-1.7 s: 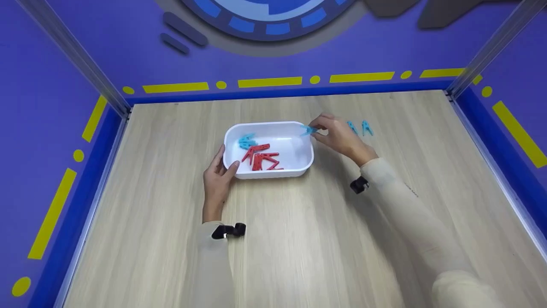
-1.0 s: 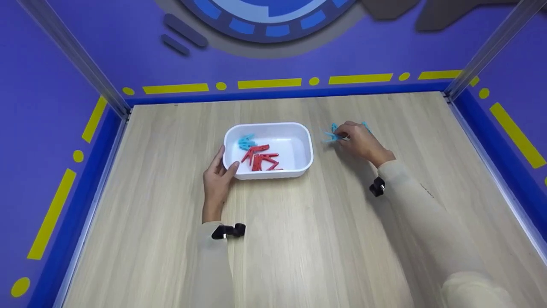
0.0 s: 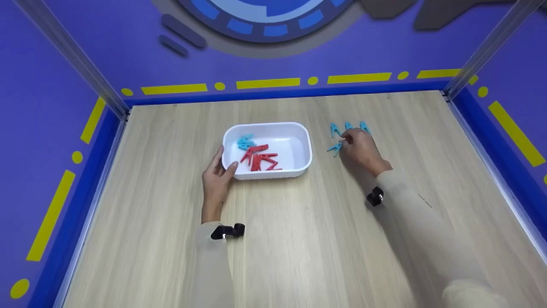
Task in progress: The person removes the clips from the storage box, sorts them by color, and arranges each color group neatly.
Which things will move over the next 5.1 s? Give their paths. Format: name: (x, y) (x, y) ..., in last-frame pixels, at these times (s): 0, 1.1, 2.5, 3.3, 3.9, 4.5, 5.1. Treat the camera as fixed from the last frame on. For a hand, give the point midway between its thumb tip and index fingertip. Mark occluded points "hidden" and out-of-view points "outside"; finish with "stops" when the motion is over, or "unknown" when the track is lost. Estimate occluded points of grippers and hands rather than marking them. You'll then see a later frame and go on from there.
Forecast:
right hand: (344, 144) (344, 153) (344, 152) (344, 153) (344, 153) (345, 152) (308, 131)

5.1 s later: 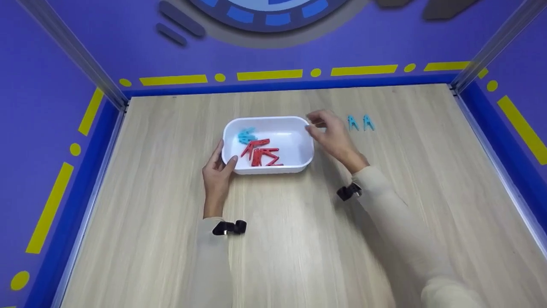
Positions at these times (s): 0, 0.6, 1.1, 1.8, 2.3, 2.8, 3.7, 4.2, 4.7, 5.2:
blue clothespin: (246, 134) (246, 134) (246, 134) (244, 137) (250, 132) (263, 129) (287, 133) (290, 134) (295, 132) (299, 131)
right hand: (310, 125) (262, 133) (252, 135) (255, 143) (260, 136) (274, 134) (297, 140) (300, 139) (306, 139) (309, 136)

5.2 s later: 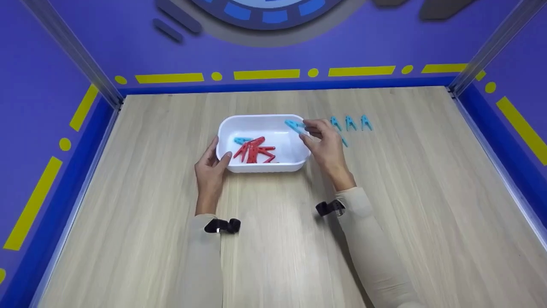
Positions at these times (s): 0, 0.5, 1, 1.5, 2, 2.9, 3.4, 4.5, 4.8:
blue clothespin: (295, 127) (299, 125) (325, 118) (346, 119) (356, 127) (356, 137) stops
right hand: (305, 132) (310, 132) (333, 126) (353, 128) (363, 135) (361, 144) (359, 145) (317, 126) (291, 127)

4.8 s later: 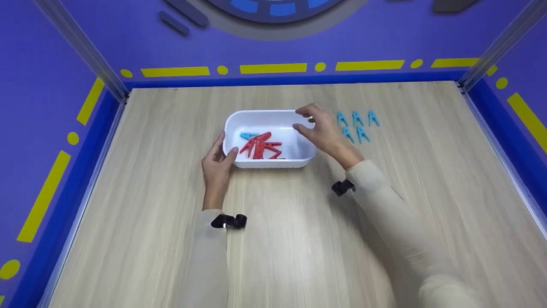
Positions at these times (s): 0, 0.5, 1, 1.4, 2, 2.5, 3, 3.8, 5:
blue clothespin: (248, 136) (248, 136) (248, 136) (246, 136) (248, 135) (247, 134) (248, 126) (274, 124) (337, 122)
right hand: (298, 123) (270, 129) (256, 134) (253, 135) (252, 139) (253, 138) (255, 131) (282, 130) (343, 129)

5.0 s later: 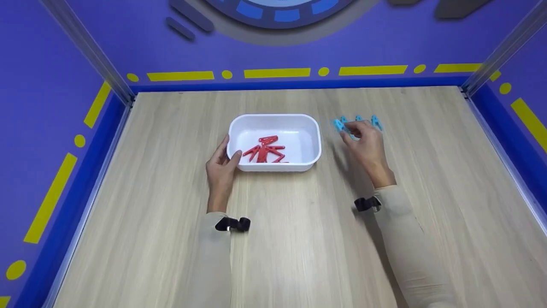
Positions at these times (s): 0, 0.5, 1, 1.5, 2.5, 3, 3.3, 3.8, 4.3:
blue clothespin: (340, 126) (358, 125) (369, 127) (378, 128) (381, 137) stops
right hand: (346, 133) (363, 133) (374, 134) (383, 137) (387, 142) (386, 146) (386, 146) (386, 144) (387, 141)

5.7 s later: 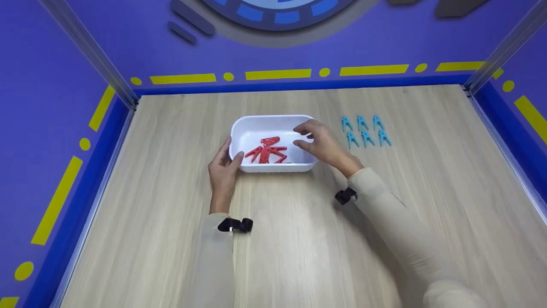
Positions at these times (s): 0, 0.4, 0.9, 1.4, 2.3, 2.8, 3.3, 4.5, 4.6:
red clothespin: (277, 150) (277, 150) (277, 150) (275, 149) (284, 136) (296, 133) (309, 134) (345, 136) (347, 137)
right hand: (297, 141) (285, 147) (280, 152) (281, 154) (290, 142) (303, 140) (316, 140) (351, 142) (353, 143)

